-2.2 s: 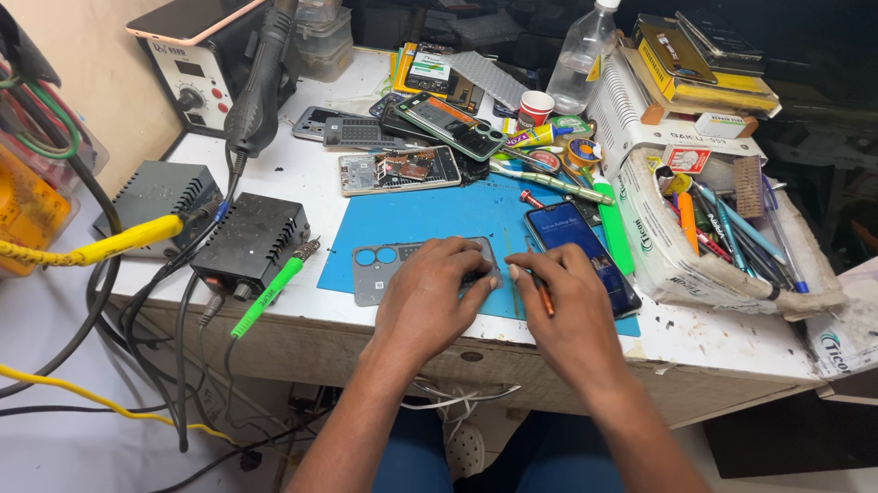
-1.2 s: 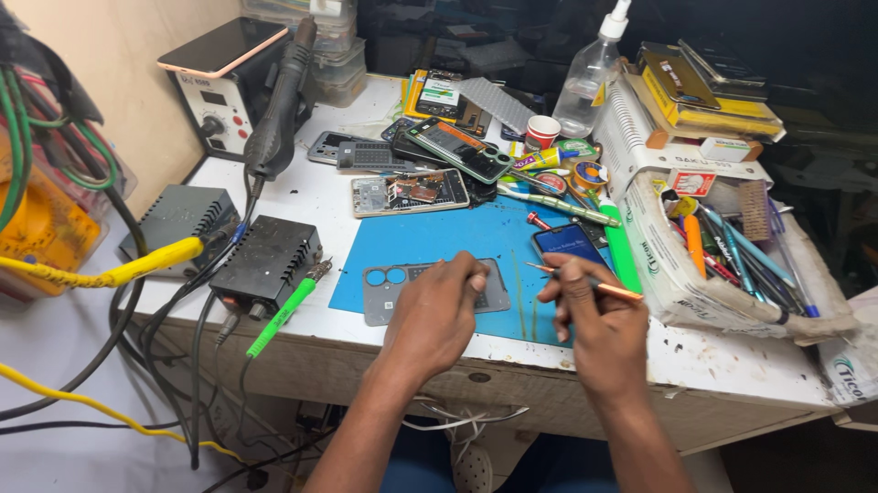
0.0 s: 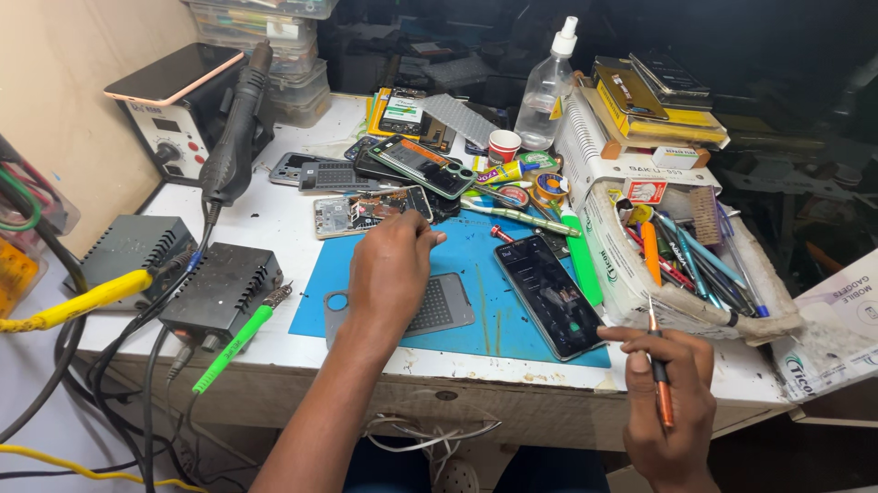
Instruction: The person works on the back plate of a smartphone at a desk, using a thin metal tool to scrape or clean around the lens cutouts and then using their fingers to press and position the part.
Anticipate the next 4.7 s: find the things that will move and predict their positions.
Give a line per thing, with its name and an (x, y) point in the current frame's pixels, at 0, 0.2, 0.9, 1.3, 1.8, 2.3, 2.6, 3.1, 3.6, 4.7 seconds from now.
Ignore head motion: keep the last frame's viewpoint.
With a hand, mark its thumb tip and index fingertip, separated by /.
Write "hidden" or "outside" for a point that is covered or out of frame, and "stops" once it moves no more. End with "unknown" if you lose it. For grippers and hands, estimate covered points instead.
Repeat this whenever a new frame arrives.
copper-handled precision knife: (660, 370) (638, 373) (606, 297) (600, 310) (619, 317) (632, 302) (609, 294) (592, 272) (508, 334) (494, 332)
left hand: (442, 232)/(423, 235) (434, 231)/(429, 209) (433, 275)/(422, 278) (432, 277)/(421, 281) (433, 280)/(420, 284) (434, 281)/(422, 284) (435, 287)/(428, 285) (436, 298)/(432, 293) (453, 310)/(447, 288) (453, 309)/(450, 284)
right hand: (632, 355)/(621, 348) (615, 360)/(598, 347) (604, 311)/(589, 292) (597, 322)/(589, 309) (611, 326)/(608, 310) (622, 314)/(622, 301) (597, 293)/(601, 277) (563, 265)/(576, 264) (485, 323)/(492, 317) (476, 322)/(482, 314)

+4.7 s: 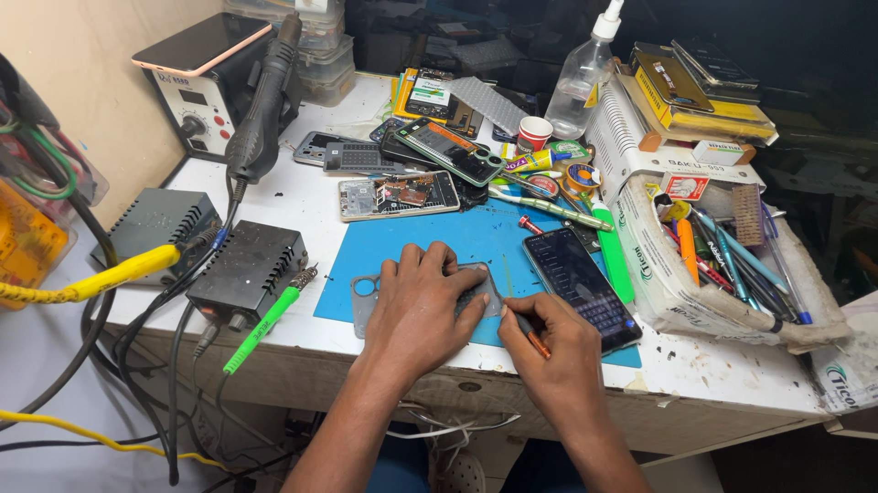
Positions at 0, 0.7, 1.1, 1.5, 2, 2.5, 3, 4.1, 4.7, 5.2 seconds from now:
copper-handled precision knife: (524, 327) (534, 327) (527, 320) (522, 316) (547, 305) (567, 370) (685, 317) (677, 330) (670, 342) (657, 344)
left hand: (484, 301)/(480, 276) (483, 301)/(480, 276) (483, 299)/(482, 276) (484, 300)/(482, 279) (483, 302)/(481, 280) (485, 293)/(484, 277) (496, 286)/(494, 281) (490, 260)/(478, 280) unknown
right hand: (507, 316)/(512, 308) (514, 314)/(518, 314) (507, 308)/(511, 309) (503, 305)/(509, 300) (522, 289)/(522, 273) (546, 343)/(539, 340) (660, 291)/(654, 281) (658, 324)/(669, 316) (656, 330)/(660, 331) (639, 331)/(643, 327)

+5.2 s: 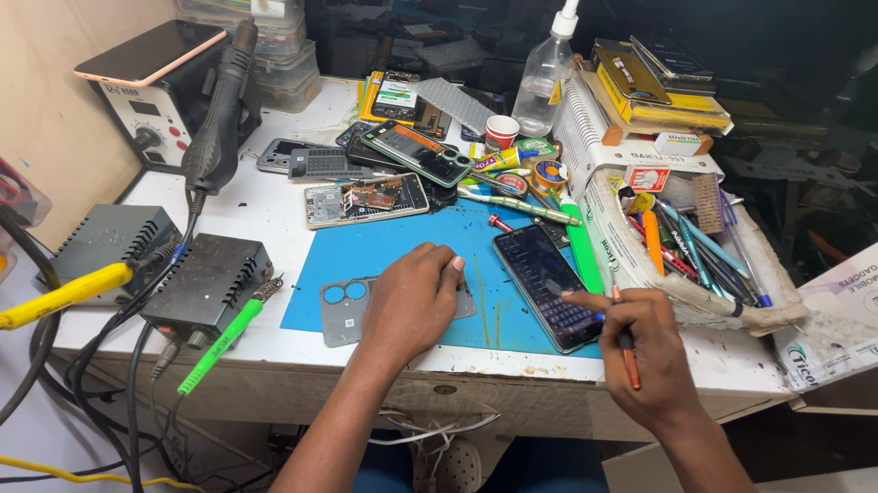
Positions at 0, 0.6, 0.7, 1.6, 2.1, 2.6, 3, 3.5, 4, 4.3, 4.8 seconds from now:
copper-handled precision knife: (626, 338) (610, 315) (592, 302) (565, 264) (609, 309) (510, 333) stops
left hand: (458, 259)/(452, 283) (456, 259)/(451, 282) (456, 259)/(451, 282) (458, 261)/(452, 283) (455, 271)/(448, 257) (453, 286)/(450, 273) (453, 285)/(448, 272) (460, 305)/(474, 303) (451, 307)/(460, 295) (452, 266)/(457, 264) (406, 226)/(403, 209)
right hand: (608, 326)/(611, 322) (588, 314)/(599, 300) (580, 305)/(580, 287) (572, 275)/(557, 252) (584, 281)/(567, 271) (486, 324)/(492, 321) (488, 321)/(492, 327) stops

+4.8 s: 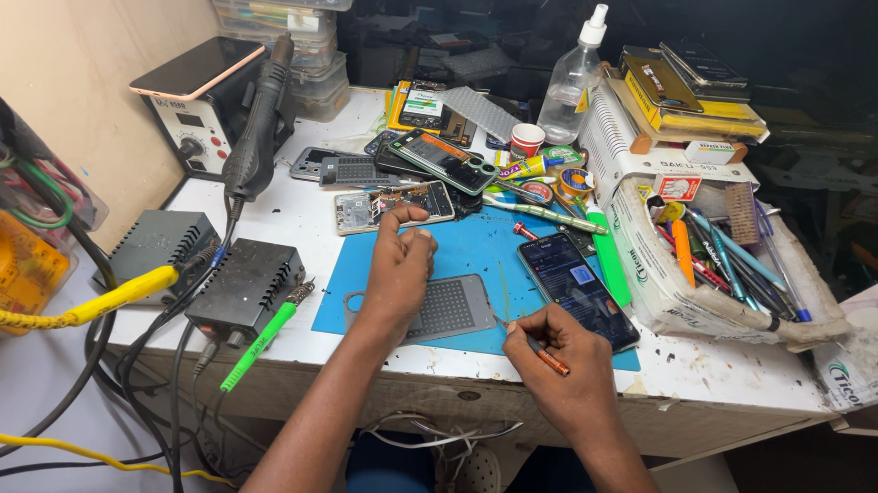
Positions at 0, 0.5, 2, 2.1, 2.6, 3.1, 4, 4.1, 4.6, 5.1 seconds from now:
copper-handled precision knife: (534, 345) (526, 340) (522, 331) (522, 331) (525, 333) (525, 331) (528, 333) (524, 326) (568, 361) (662, 395)
left hand: (429, 232)/(427, 216) (455, 262)/(458, 234) (475, 298)/(486, 293) (479, 301)/(487, 295) (481, 300)/(486, 292) (480, 300)/(485, 293) (481, 299)/(486, 292) (483, 300)/(487, 293) (479, 304)/(485, 303) (471, 275)/(479, 283)
right hand: (512, 331)/(518, 338) (503, 326)/(509, 331) (499, 316)/(505, 326) (499, 315)/(505, 326) (501, 314)/(506, 327) (502, 314)/(506, 327) (505, 314)/(507, 327) (503, 312)/(505, 324) (541, 338)/(542, 338) (637, 363)/(624, 347)

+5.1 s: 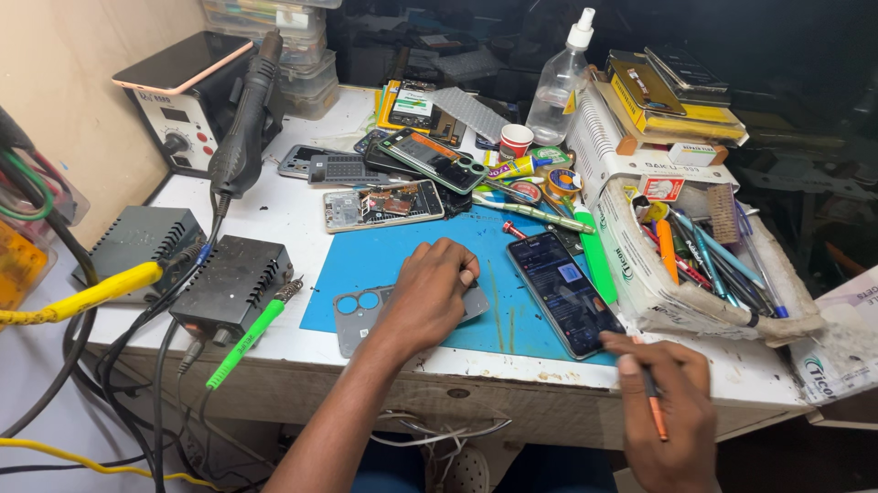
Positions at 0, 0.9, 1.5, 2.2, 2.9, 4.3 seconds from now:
copper-handled precision knife: (649, 389) (615, 283) (502, 288) (499, 303) (550, 284) (561, 298)
left hand: (462, 273)/(470, 280) (445, 258)/(453, 257) (463, 264)/(458, 261) (466, 281)/(465, 271) (480, 282)/(474, 276) (458, 260)/(461, 245)
right hand: (625, 358)/(612, 343) (554, 284)/(599, 277) (484, 293)/(496, 274) (502, 317)/(489, 303) (520, 256)/(510, 241) (530, 276)/(515, 264)

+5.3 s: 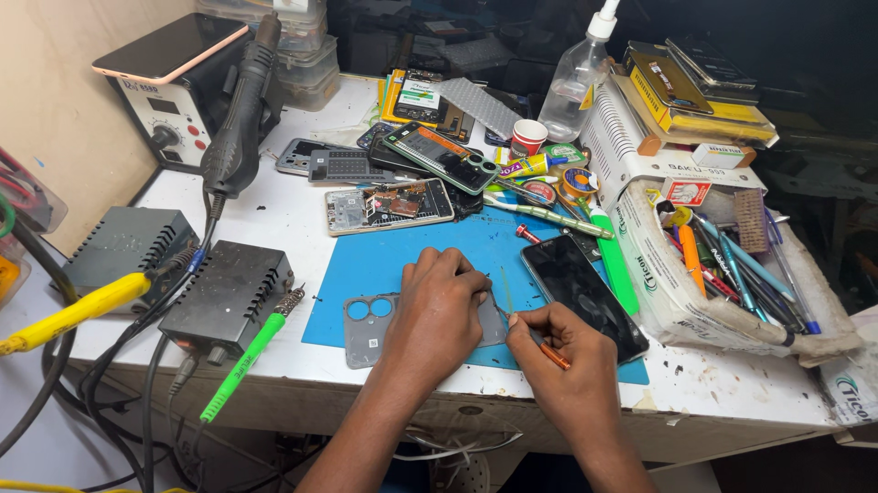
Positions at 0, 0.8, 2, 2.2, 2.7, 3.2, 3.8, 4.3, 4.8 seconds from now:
grey phone back plate: (425, 323) (425, 323) (457, 320) (467, 312) (436, 330) (423, 337) stops
copper-handled precision knife: (535, 338) (537, 338) (567, 326) (579, 322) (543, 344) (530, 350) (538, 351) (535, 346) (537, 339)
left hand: (482, 297)/(486, 290) (482, 296)/(486, 291) (517, 287)/(530, 286) (530, 287)/(548, 274) (474, 283)/(491, 273) (480, 261)/(461, 258) (478, 323)/(474, 298) stops
right hand: (515, 325)/(516, 330) (516, 321)/(516, 327) (549, 307)/(549, 310) (558, 304)/(558, 309) (527, 320)/(530, 329) (504, 336)/(508, 329) (516, 336)/(517, 340) (515, 331)/(515, 336) (511, 326)/(514, 332)

